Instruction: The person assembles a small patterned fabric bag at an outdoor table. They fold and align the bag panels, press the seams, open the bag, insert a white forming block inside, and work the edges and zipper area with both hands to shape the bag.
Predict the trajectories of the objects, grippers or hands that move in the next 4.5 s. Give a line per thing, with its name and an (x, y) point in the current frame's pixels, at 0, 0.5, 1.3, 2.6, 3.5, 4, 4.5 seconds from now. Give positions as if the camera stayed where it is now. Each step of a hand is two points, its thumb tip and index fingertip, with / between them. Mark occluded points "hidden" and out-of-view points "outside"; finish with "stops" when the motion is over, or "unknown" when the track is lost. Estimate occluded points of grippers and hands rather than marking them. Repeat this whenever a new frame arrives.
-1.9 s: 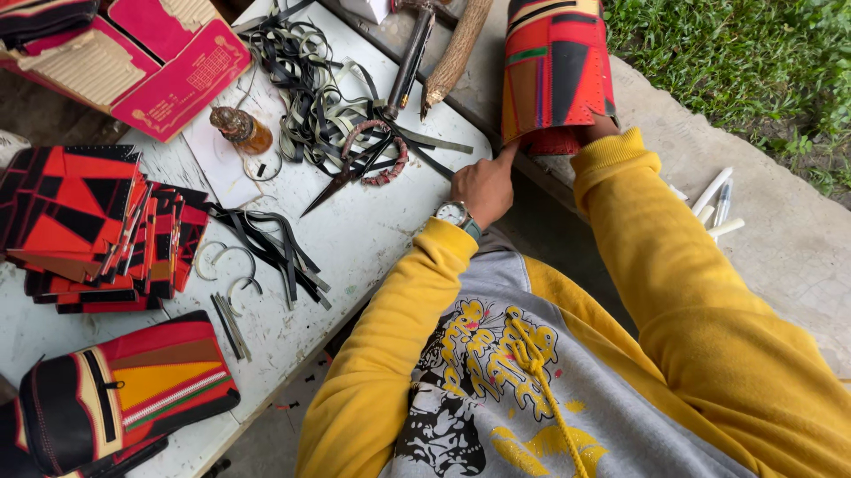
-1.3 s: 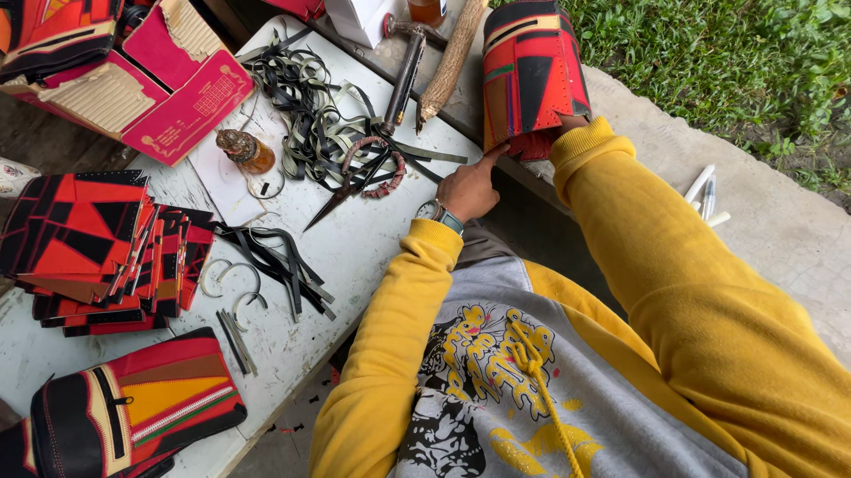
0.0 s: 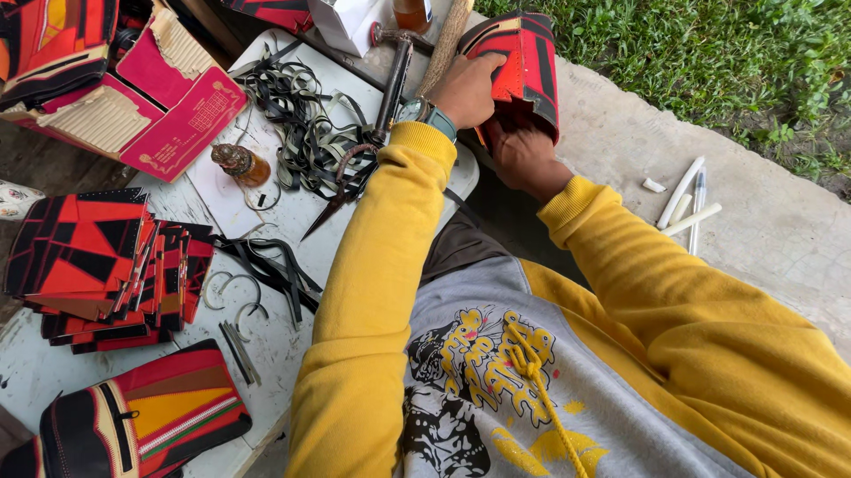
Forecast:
left hand: (481, 91)/(501, 55) (480, 85)/(502, 53) (480, 109)/(487, 60) (487, 147)/(485, 95) (494, 159)/(489, 99) (493, 144)/(486, 91) (494, 105)/(480, 55)
right hand: (491, 142)/(484, 114) (490, 135)/(496, 131) (485, 126)/(474, 99) (490, 117)/(483, 79) (488, 137)/(483, 99) (521, 205)/(517, 145) (525, 179)/(510, 129)

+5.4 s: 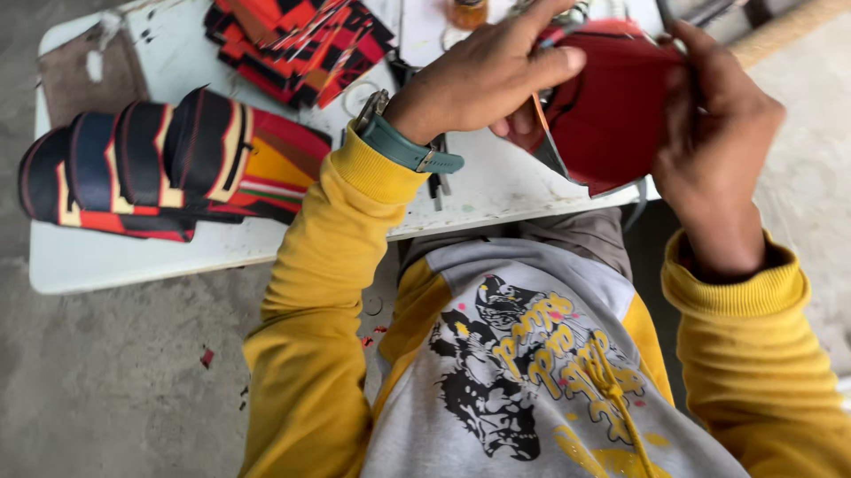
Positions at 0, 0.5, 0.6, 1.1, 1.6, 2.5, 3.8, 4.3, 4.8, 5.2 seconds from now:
red and black patchwork bag with open end: (605, 106) (590, 94) (572, 82) (548, 98) (551, 100) (523, 80) (531, 160) (526, 170) (522, 176) (519, 176)
thin dark gray trim strip: hidden (349, 162) (349, 162) (355, 150) (341, 119) (657, 135) (649, 171) (632, 189) (594, 207) (591, 211)
left hand: (557, 62)/(559, 0) (335, 124)/(330, 122) (342, 147)/(335, 148) (341, 174)/(340, 178) (348, 148)/(348, 152) (635, 143)/(624, 135) (433, 191)/(439, 174) (568, 197)/(580, 145) (569, 217)/(576, 162) (564, 219)/(574, 164)
right hand: (693, 73)/(681, 37) (681, 98)/(688, 64) (674, 81)/(657, 72) (635, 111)/(629, 98) (632, 149)/(635, 107) (696, 134)/(686, 132) (642, 176)/(625, 180) (630, 191)/(624, 180) (600, 206)/(601, 198) (600, 208)/(597, 201)

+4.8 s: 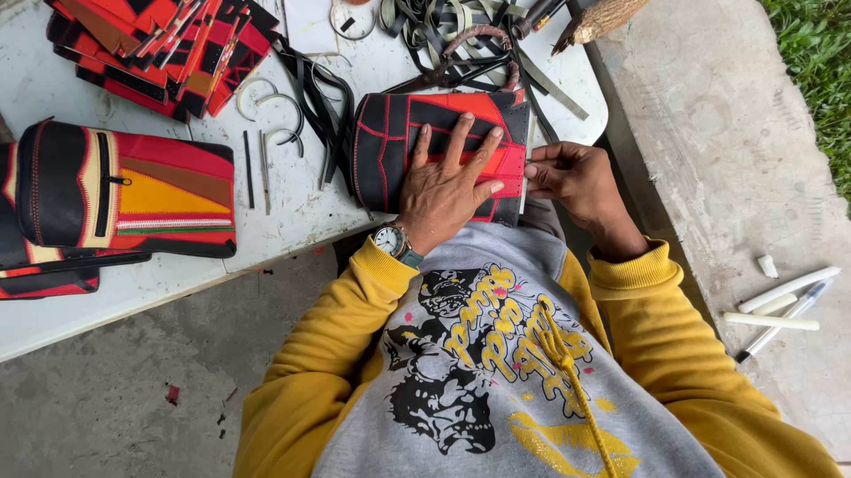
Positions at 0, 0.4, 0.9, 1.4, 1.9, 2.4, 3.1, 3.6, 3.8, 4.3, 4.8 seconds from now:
left hand: (500, 186)/(496, 129) (497, 189)/(495, 131) (495, 188)/(494, 133) (494, 191)/(492, 134) (504, 211)/(491, 133) stops
right hand: (530, 168)/(531, 159) (530, 170)/(527, 163) (528, 170)/(525, 164) (525, 172)/(523, 167) (524, 172)/(521, 168) (525, 170)/(519, 169) (530, 172)/(521, 169) (512, 219)/(509, 194) (522, 208)/(514, 191) (524, 190)/(513, 191) (524, 188)/(515, 191)

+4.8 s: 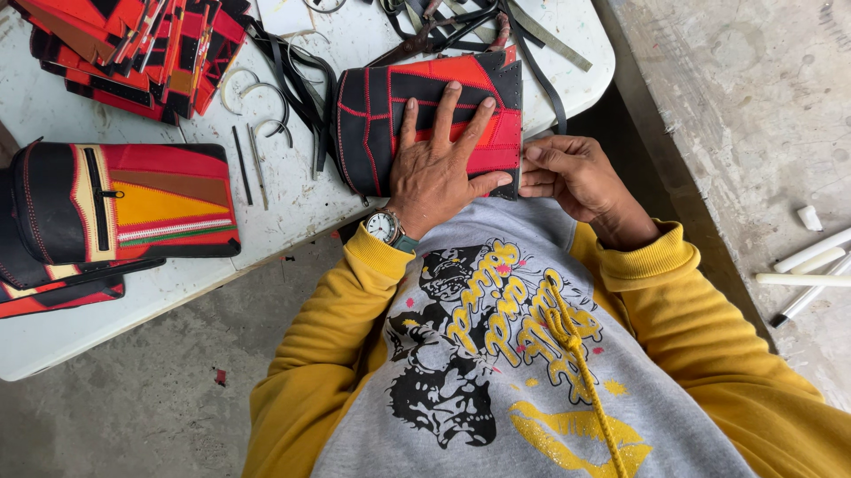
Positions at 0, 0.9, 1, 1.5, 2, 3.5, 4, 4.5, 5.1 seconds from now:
red and black patchwork bag with open end: (428, 125) (429, 126) (430, 127) (430, 127) (430, 128) (412, 117) (422, 113) (397, 143) (400, 144)
thin dark gray trim strip: (520, 137) (522, 134) (522, 138) (522, 138) (522, 139) (499, 93) (439, 119) (490, 133) (493, 133)
left hand: (508, 181)/(489, 97) (509, 182)/(492, 100) (509, 181)/(492, 100) (508, 183)/(491, 101) (509, 184)/(492, 103) (494, 181)/(476, 94) (449, 107)/outside (475, 150)/(453, 102) (485, 196)/(463, 124)
right hand: (532, 152)/(522, 155) (532, 137)/(519, 138) (527, 125)/(518, 131) (528, 106)/(519, 111) (534, 95)/(523, 96) (506, 126)/(497, 128) (464, 180)/(465, 167) (494, 94)/(487, 102) (492, 81)/(489, 93)

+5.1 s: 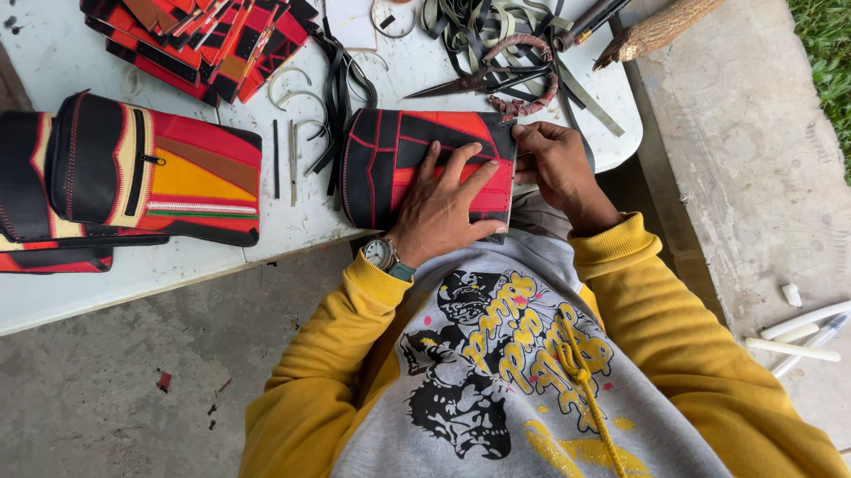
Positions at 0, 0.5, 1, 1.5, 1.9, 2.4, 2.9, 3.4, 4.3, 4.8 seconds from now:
red and black patchwork bag with open end: (428, 170) (427, 170) (420, 159) (508, 61) (529, 108) (511, 118) (569, 134) (529, 149) (466, 166) (530, 158)
thin dark gray trim strip: (513, 177) (511, 179) (504, 164) (596, 7) (452, 130) (435, 142) (539, 143) (459, 161) (412, 173) (471, 171)
left hand: (503, 232)/(495, 163) (481, 248)/(492, 163) (481, 230)/(475, 141) (389, 191)/(370, 158) (451, 154)/(415, 74) (432, 112)/(470, 64) (537, 155)/(526, 61) (479, 194)/(465, 94) (412, 169)/(408, 174) (485, 129)/(481, 51)
right hand: (521, 131)/(516, 141) (516, 138)/(507, 156) (492, 204)/(493, 207) (578, 44)/(588, 50) (512, 212)/(485, 181) (485, 225)/(455, 188) (582, 157)/(589, 115) (504, 229)/(510, 118) (476, 185)/(498, 88) (541, 182)/(587, 85)

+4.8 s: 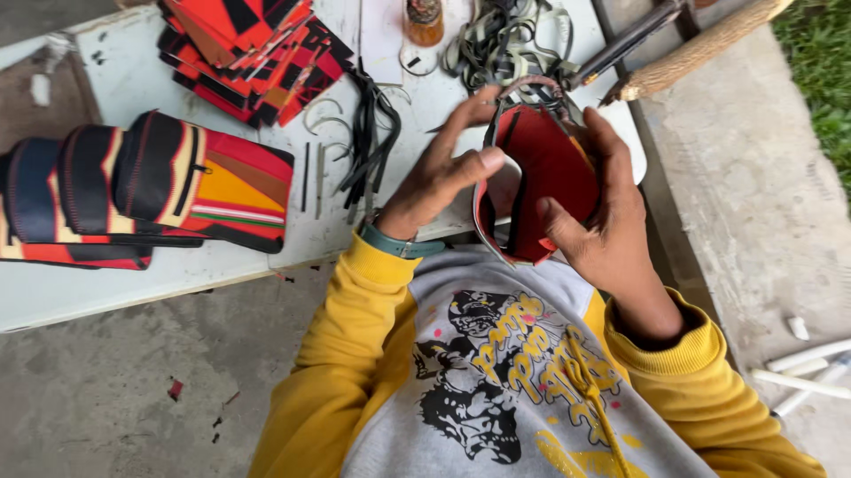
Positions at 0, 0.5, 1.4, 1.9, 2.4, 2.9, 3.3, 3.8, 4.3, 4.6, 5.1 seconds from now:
red and black patchwork bag with open end: (535, 183) (568, 224) (555, 243) (556, 243) (555, 245) (558, 245) (556, 245) (553, 244) (548, 245) stops
thin dark gray trim strip: (480, 193) (543, 229) (540, 254) (540, 255) (536, 256) (535, 257) (549, 263) (547, 257) (539, 256) (541, 258) (545, 263)
left hand: (494, 155)/(494, 89) (565, 201)/(567, 129) (555, 204)/(569, 130) (556, 204)/(569, 133) (571, 215)/(573, 130) (561, 211)/(582, 133) (571, 211)/(580, 133) (564, 194)/(574, 134) (556, 190)/(569, 132) stops
right hand: (544, 204)/(587, 120) (625, 192)/(591, 149) (587, 185)/(573, 152) (586, 183)/(573, 149) (586, 184)/(572, 152) (592, 190)/(574, 157) (591, 185)/(577, 155) (591, 183)/(575, 154) (579, 199)/(572, 156) stops

